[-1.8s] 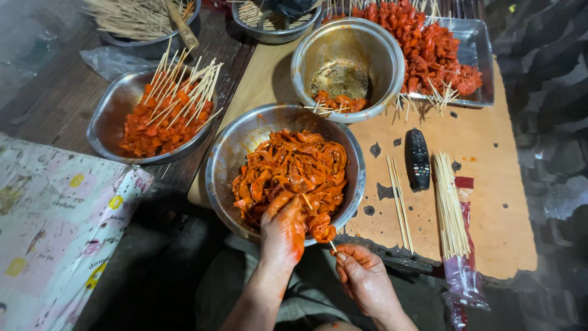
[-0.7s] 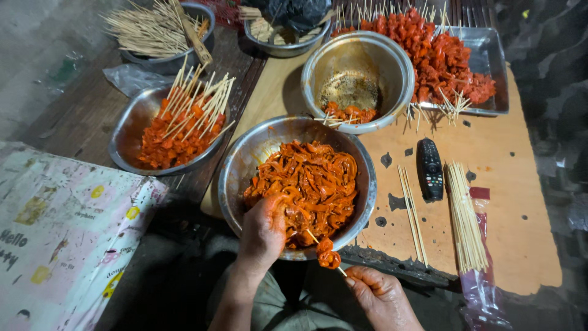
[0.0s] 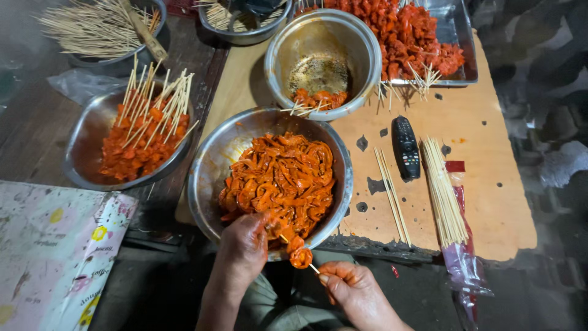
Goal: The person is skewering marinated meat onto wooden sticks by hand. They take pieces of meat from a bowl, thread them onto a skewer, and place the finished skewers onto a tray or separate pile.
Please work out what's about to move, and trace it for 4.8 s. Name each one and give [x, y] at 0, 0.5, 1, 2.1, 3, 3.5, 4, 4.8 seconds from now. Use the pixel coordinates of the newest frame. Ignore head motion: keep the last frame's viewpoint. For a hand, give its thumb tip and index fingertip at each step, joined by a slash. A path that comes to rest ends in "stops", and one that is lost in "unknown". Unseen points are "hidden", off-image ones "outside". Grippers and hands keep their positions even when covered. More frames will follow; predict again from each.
wooden skewer with marinated meat: [298, 252] [348, 213] [350, 213] [314, 231] [356, 207] [358, 206] [357, 205] [320, 225]
marinated meat strip: [278, 227] [336, 200] [342, 202] [307, 222] [350, 196] [351, 195] [350, 194] [313, 216]
left hand: [260, 227]/[269, 213] [292, 190]/[298, 174] [288, 193]/[290, 190] [294, 221]/[305, 207] [279, 193]/[284, 189] [317, 174]/[319, 172] [278, 201]/[279, 202] [282, 194]/[289, 181]
right hand: [325, 280]/[318, 278] [373, 252]/[366, 246] [377, 254]/[369, 247] [344, 266]/[335, 262] [383, 248]/[375, 245] [382, 248]/[375, 244] [380, 245]/[374, 239] [352, 260]/[343, 259]

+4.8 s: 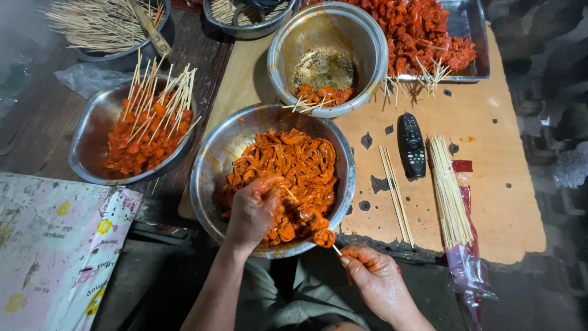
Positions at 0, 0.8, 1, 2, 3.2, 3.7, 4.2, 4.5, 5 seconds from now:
wooden skewer with marinated meat: [316, 225] [344, 211] [348, 209] [352, 212] [324, 215] [307, 222] [293, 226] [288, 228] [320, 216]
marinated meat strip: [310, 216] [335, 199] [340, 198] [344, 201] [318, 205] [300, 212] [288, 218] [281, 220] [315, 206]
small marinated meat scrap: hidden hidden hidden hidden [274, 160] [265, 176] [255, 181] [239, 178] [290, 227]
left hand: [276, 195]/[284, 182] [291, 154]/[297, 146] [297, 173]/[301, 171] [303, 157]/[304, 155] [283, 157]/[285, 148] [271, 175]/[268, 168] [257, 176]/[262, 177] [238, 174]/[245, 169] [284, 208]/[292, 222]
right hand: [348, 261]/[339, 260] [371, 251]/[364, 247] [375, 248]/[366, 245] [377, 250]/[369, 247] [350, 251]/[343, 248] [332, 257]/[326, 256] [318, 256]/[310, 257] [322, 263]/[313, 263] [348, 254]/[339, 254]

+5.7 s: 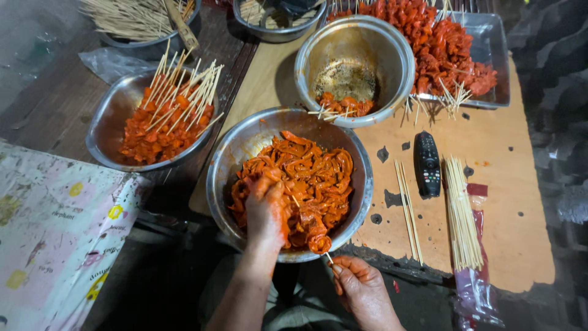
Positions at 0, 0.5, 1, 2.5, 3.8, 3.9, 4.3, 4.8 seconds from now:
wooden skewer with marinated meat: [313, 231] [311, 238] [360, 224] [383, 204] [396, 201] [397, 200] [395, 204] [385, 208]
marinated meat strip: [308, 221] [304, 228] [355, 213] [379, 194] [392, 190] [393, 189] [390, 192] [381, 198]
small marinated meat scrap: [277, 188] [278, 204] [340, 193] [366, 167] [379, 161] [381, 160] [378, 161] [367, 167]
left hand: [281, 184]/[281, 178] [273, 188]/[275, 183] [302, 178]/[301, 176] [291, 165]/[291, 168] [327, 199]/[336, 182] [322, 191]/[327, 190] [278, 176]/[280, 177] [315, 211]/[315, 211]
right hand: [338, 269]/[331, 265] [337, 276]/[330, 271] [383, 263]/[378, 257] [405, 247]/[396, 240] [418, 246]/[410, 239] [418, 246]/[409, 239] [415, 249]/[406, 241] [407, 253]/[398, 245]

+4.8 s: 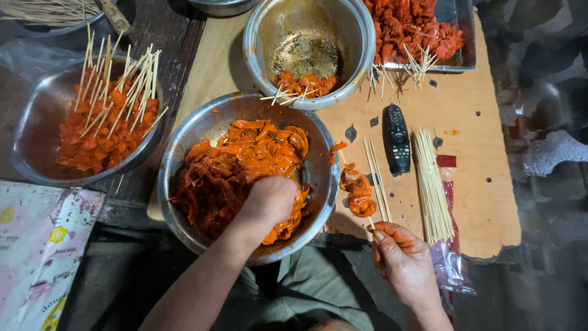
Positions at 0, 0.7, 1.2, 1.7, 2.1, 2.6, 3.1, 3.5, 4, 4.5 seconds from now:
wooden skewer with marinated meat: [357, 191] [309, 213] [312, 205] [339, 193] [343, 192] [345, 188] [337, 198] [331, 198] [336, 196] [324, 204]
marinated meat strip: [353, 181] [301, 202] [306, 195] [334, 184] [338, 183] [341, 178] [332, 188] [325, 189] [330, 186] [318, 194]
small marinated meat scrap: [336, 149] hidden hidden [318, 157] [319, 154] [324, 149] [315, 158] [307, 160] [313, 159] hidden
left hand: [286, 200]/[286, 200] [239, 159]/[243, 151] [216, 157]/[217, 148] [266, 217]/[270, 216] [268, 187]/[271, 191] [287, 188]/[286, 193] [278, 174]/[281, 166] [245, 167]/[251, 153] [285, 204]/[288, 206] [272, 181]/[278, 182]
right hand: [381, 237]/[373, 228] [342, 252]/[332, 249] [343, 244]/[334, 241] [368, 234]/[358, 229] [368, 233]/[360, 228] [370, 229]/[361, 224] [364, 236]/[354, 232] [358, 237]/[349, 232] [362, 235]/[353, 231] [352, 242]/[343, 239]

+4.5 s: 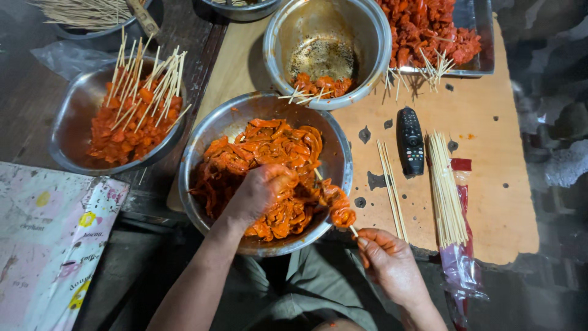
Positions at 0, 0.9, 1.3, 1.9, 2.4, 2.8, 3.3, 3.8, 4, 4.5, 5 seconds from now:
wooden skewer with marinated meat: [336, 204] [334, 205] [324, 212] [333, 207] [312, 220] [303, 223] [301, 227] [300, 229] [301, 230] [300, 230] [311, 220]
marinated meat strip: [331, 194] [328, 196] [317, 202] [326, 198] [305, 210] [296, 213] [293, 218] [292, 220] [293, 221] [293, 221] [304, 210]
marinated meat strip: hidden hidden hidden hidden [267, 196] [257, 199] [257, 198] [255, 201] [256, 203] [257, 205] [273, 218]
left hand: [286, 179]/[292, 180] [260, 211]/[265, 207] [298, 182]/[301, 155] [277, 219]/[278, 216] [268, 189]/[275, 180] [256, 185]/[265, 179] [261, 192]/[263, 178] [247, 185]/[253, 183] [249, 186]/[255, 183] [257, 195]/[264, 193] [263, 195]/[279, 198]
right hand: [364, 242]/[355, 239] [364, 242]/[354, 239] [356, 245]/[347, 246] [365, 245]/[356, 243] [344, 252]/[336, 251] [338, 257]/[329, 255] [337, 260]/[327, 257] [336, 264]/[326, 259] [336, 264]/[326, 260] [335, 261]/[325, 259] [345, 255]/[335, 253]

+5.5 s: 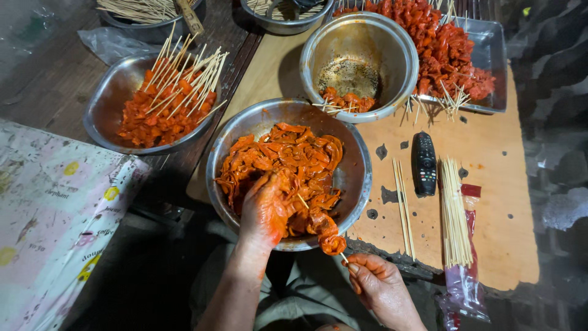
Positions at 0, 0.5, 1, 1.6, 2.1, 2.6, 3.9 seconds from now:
wooden skewer with marinated meat: [324, 231] [321, 231] [318, 232] [312, 230] [307, 229] [300, 233] [308, 221]
marinated meat strip: [319, 221] [315, 221] [311, 222] [307, 221] [303, 219] [295, 223] [302, 211]
left hand: [272, 175]/[283, 167] [277, 182]/[284, 177] [278, 184]/[288, 182] [292, 191]/[296, 173] [276, 176]/[286, 175] [278, 185]/[286, 183] [234, 177]/[239, 160]
right hand: [355, 268]/[346, 262] [354, 266]/[345, 263] [347, 266]/[338, 262] [341, 264]/[333, 261] [332, 266]/[325, 262] [329, 268]/[319, 270] [335, 256]/[326, 259]

